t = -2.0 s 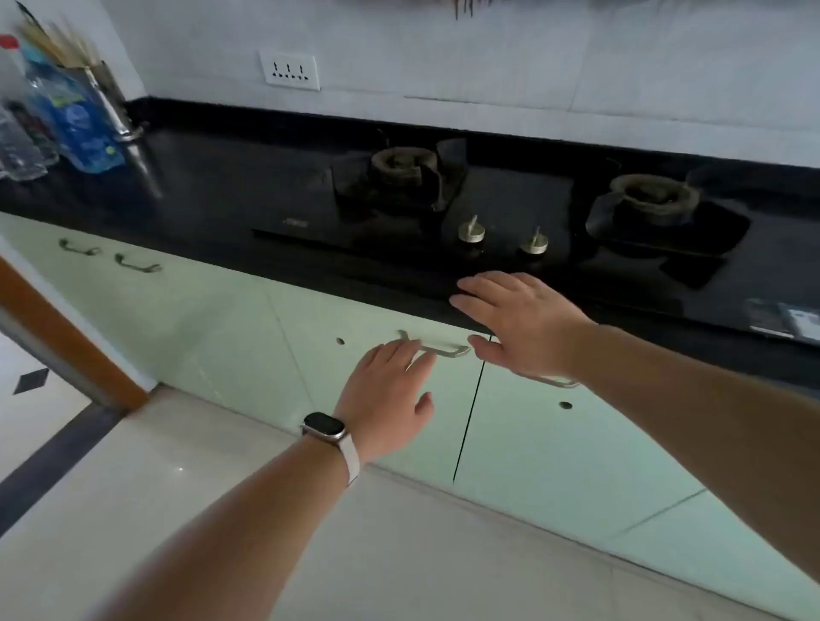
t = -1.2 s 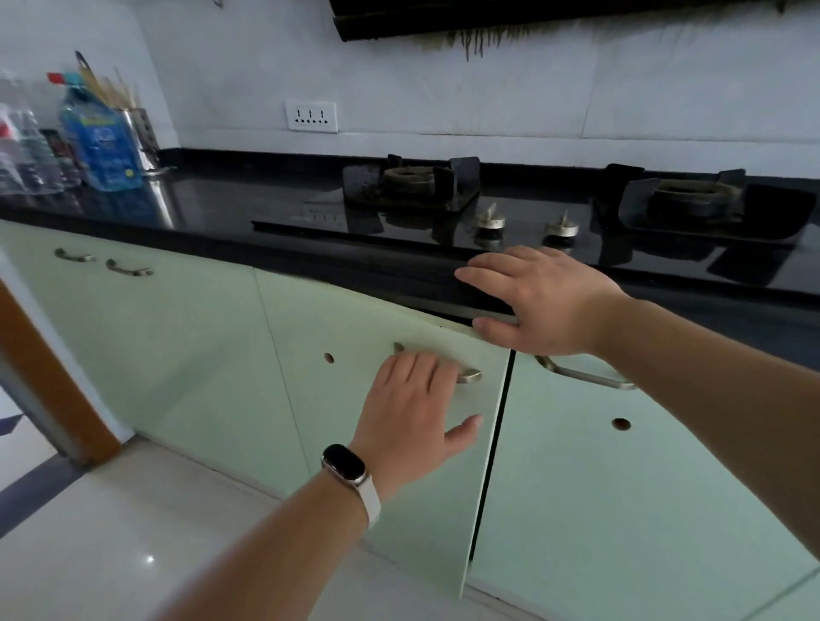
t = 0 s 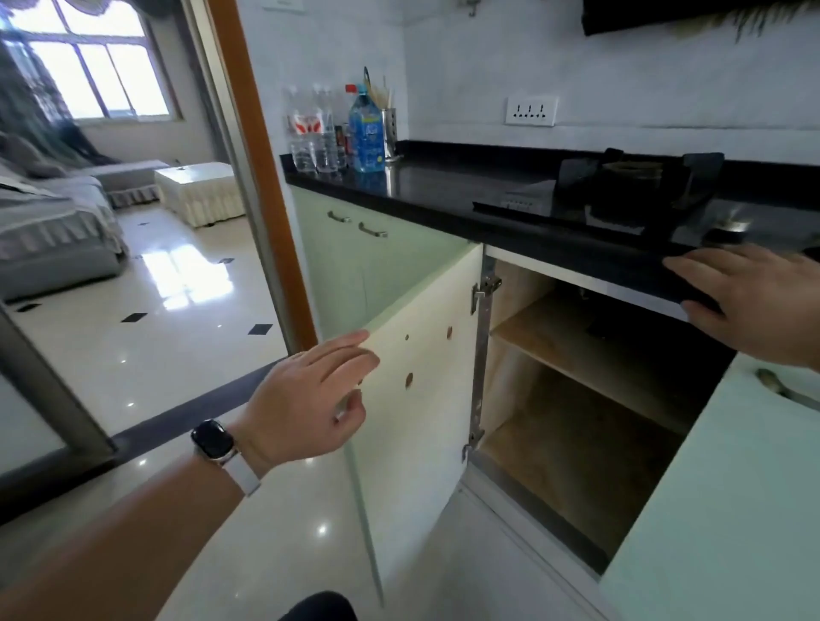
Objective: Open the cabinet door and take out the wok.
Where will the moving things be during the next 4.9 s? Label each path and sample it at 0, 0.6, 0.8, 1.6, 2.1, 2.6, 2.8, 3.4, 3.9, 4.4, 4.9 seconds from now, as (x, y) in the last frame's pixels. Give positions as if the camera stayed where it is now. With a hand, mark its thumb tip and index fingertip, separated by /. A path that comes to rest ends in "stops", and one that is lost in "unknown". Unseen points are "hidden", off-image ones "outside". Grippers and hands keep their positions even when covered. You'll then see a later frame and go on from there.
pale green cabinet door: (416, 403) (409, 399) (412, 399) (447, 336) stops
dark wok with black handle: (658, 320) (658, 320) (658, 320) (658, 320) (656, 321) (655, 323) (643, 322) (632, 330) (620, 334) (596, 333) (579, 342)
left hand: (356, 398)/(368, 369) (334, 370)/(337, 349) (341, 364)/(339, 344) (570, 362)/(566, 333) (627, 322)/(615, 331) (623, 339)/(619, 346) (611, 358)/(602, 366) (584, 408)/(581, 395) (575, 428)/(568, 417) (551, 456)/(549, 442) (519, 489)/(519, 474)
right hand: (685, 304)/(675, 264) (678, 302)/(667, 251) (682, 301)/(669, 249) (686, 301)/(671, 252) (629, 386)/(620, 370) (631, 349)/(648, 336) (624, 343)/(628, 348) (582, 365)/(586, 370) (569, 384)/(574, 390) (544, 403)/(553, 408) (513, 429)/(521, 435)

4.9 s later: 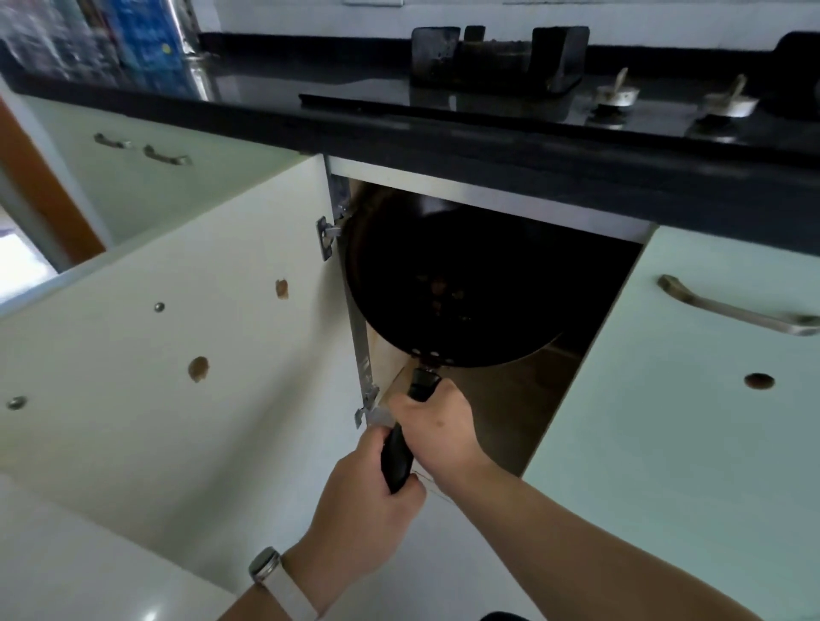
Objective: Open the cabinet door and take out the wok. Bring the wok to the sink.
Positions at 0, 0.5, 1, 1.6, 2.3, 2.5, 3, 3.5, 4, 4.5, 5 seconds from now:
dark wok with black handle: (459, 275) (440, 281) (400, 305) hidden hidden hidden hidden hidden hidden hidden hidden
left hand: (411, 479)/(407, 464) (390, 567)/(383, 544) outside unknown
right hand: (396, 400)/(407, 404) (378, 468)/(400, 473) outside unknown

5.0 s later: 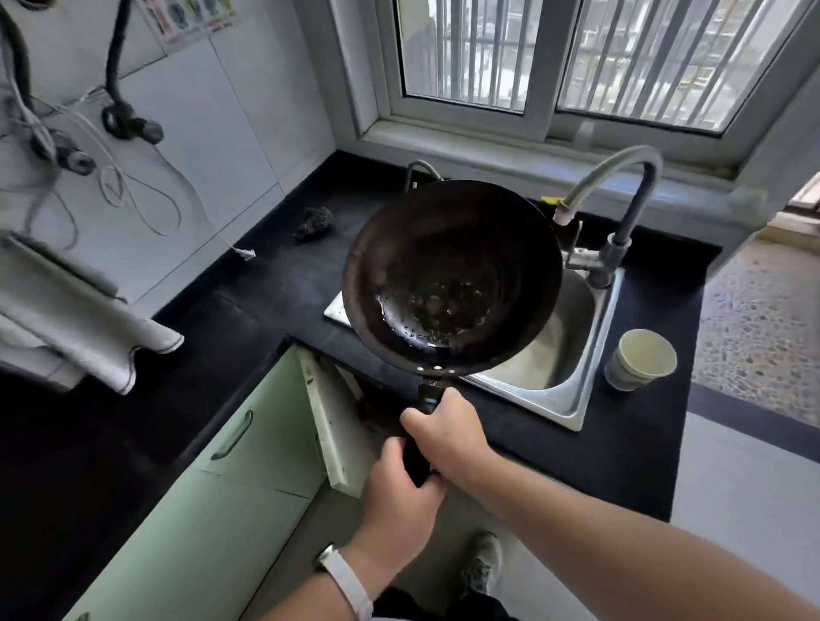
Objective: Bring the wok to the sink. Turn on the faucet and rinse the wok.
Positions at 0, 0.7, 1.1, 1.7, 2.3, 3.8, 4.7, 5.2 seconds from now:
dark wok with black handle: (452, 278) (461, 265) (456, 247) (477, 254) (470, 255) (472, 268) (476, 277) (487, 288)
gooseneck faucet's metal lever handle: (583, 260) (583, 260) (583, 260) (583, 260) (575, 243) (547, 222) stops
left hand: (439, 476)/(428, 458) (414, 406)/(403, 402) (403, 377)/(399, 371) (406, 360)/(398, 357) (402, 357)/(396, 356) (396, 367)/(389, 365) (414, 378)/(407, 374) (418, 388)/(419, 384)
right hand: (410, 411)/(430, 414) (405, 366)/(419, 376) (399, 340)/(407, 347) (437, 327)/(447, 341) (560, 257)/(566, 257) (465, 350)/(469, 361) (409, 347)/(410, 359) (416, 359)/(419, 369)

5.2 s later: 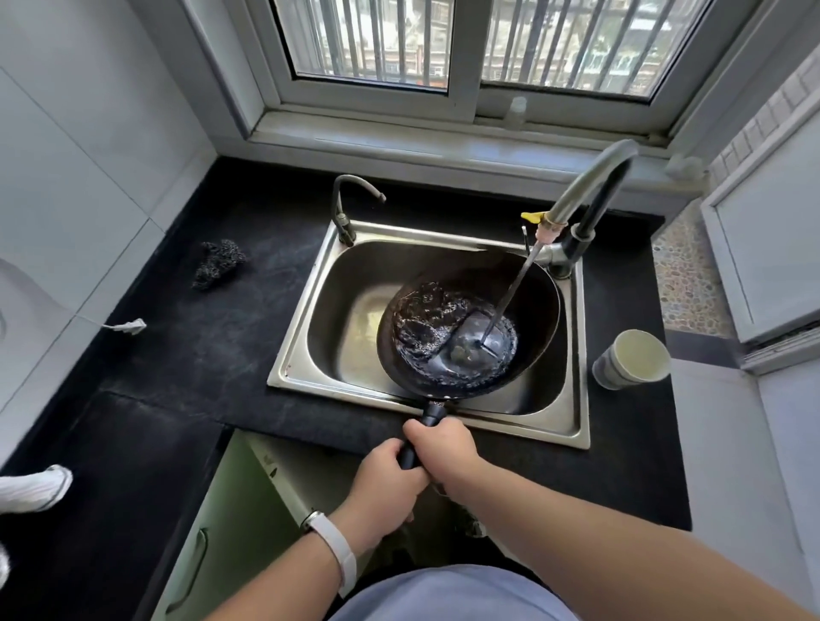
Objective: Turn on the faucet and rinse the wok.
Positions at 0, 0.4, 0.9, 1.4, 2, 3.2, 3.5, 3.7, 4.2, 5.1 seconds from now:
dark wok with black handle: (469, 324) (471, 334) (451, 321) (449, 307) (453, 328) (480, 314) (482, 300) (481, 304) (474, 309) (494, 303)
left hand: (424, 470)/(422, 463) (423, 476)/(422, 471) (396, 476)/(387, 467) (391, 452)/(377, 443) (393, 475)/(387, 470) (423, 462)/(421, 456) (426, 450)/(421, 443) (422, 449)/(418, 444) (437, 439)/(433, 442) (498, 397)/(498, 394)
right hand: (408, 429)/(414, 440) (409, 434)/(417, 448) (381, 432)/(391, 442) (374, 416)/(384, 428) (381, 429)/(391, 438) (423, 402)/(430, 415) (419, 385)/(421, 402) (419, 387)/(420, 405) (421, 379)/(428, 402) (465, 353)/(476, 376)

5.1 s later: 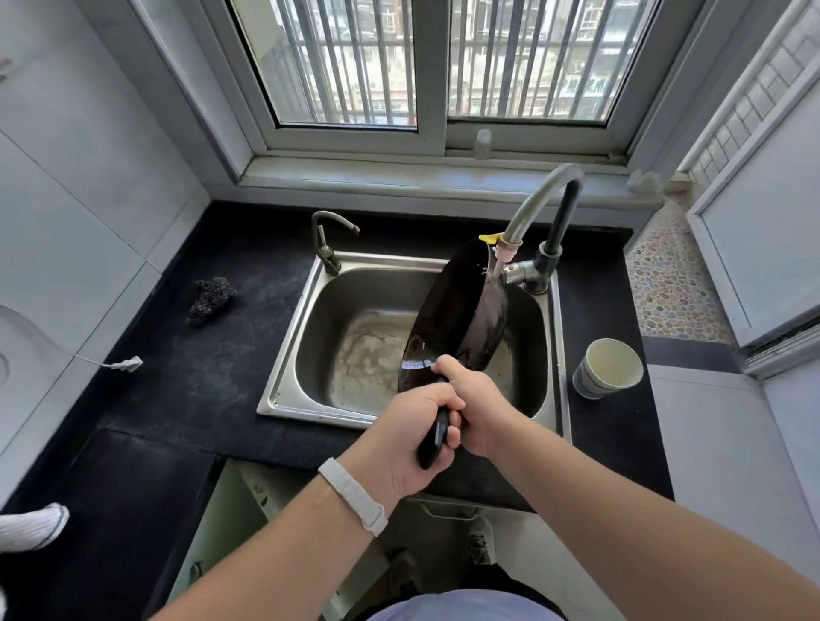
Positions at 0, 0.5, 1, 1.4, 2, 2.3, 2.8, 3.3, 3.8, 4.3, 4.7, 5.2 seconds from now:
dark wok with black handle: (455, 320) (468, 306) (452, 315) (428, 323) (435, 351) (441, 355) (439, 343) (443, 331) (422, 342) (436, 361) (435, 355) (422, 344)
left hand: (461, 410)/(458, 407) (476, 382)/(473, 379) (435, 403)/(432, 404) (401, 459)/(404, 452) (388, 472)/(383, 450) (391, 481)/(380, 472) (388, 485)/(378, 479) (398, 462)/(385, 463) (380, 490)/(373, 490) (397, 508)/(386, 499) (389, 509)/(388, 494) (382, 488)/(374, 476)
right hand: (435, 371)/(444, 392) (443, 349)/(445, 373) (415, 362)/(415, 387) (395, 387)/(399, 403) (395, 411)/(405, 428) (391, 417)/(404, 429) (384, 412)/(393, 424) (391, 401)/(403, 412) (367, 424)/(386, 435) (383, 440)/(399, 451) (379, 435)/(397, 446) (366, 418)/(390, 430)

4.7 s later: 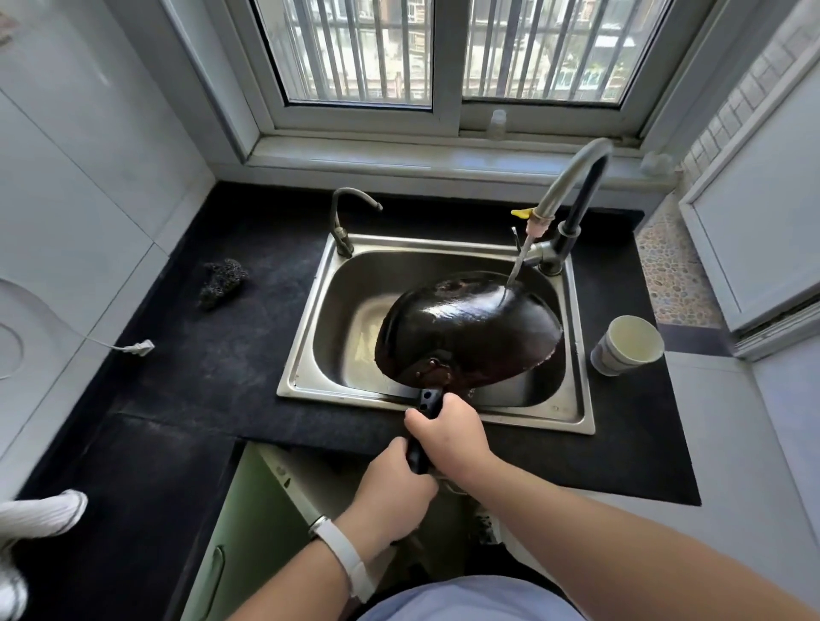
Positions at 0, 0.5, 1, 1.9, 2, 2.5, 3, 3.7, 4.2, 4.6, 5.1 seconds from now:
dark wok with black handle: (468, 330) (455, 319) (436, 298) (459, 290) (457, 292) (451, 290) (444, 305) (434, 306) (420, 285) (413, 268) (409, 262)
left hand: (428, 482)/(426, 467) (421, 461)/(413, 450) (427, 433)/(421, 422) (461, 417)/(448, 407) (464, 417)/(449, 408) (454, 421)/(445, 409) (435, 433)/(431, 426) (413, 443)/(419, 431) (399, 428)/(397, 411) (392, 442)/(392, 418) (388, 444)/(390, 428)
right hand: (412, 411)/(430, 421) (400, 394)/(423, 406) (515, 342)/(520, 353) (528, 267)/(515, 244) (534, 267)/(524, 244) (522, 291)/(532, 292) (414, 374)/(419, 409) (383, 380)/(398, 396) (377, 380)/(385, 393) (367, 380)/(374, 391) (361, 383)/(369, 392)

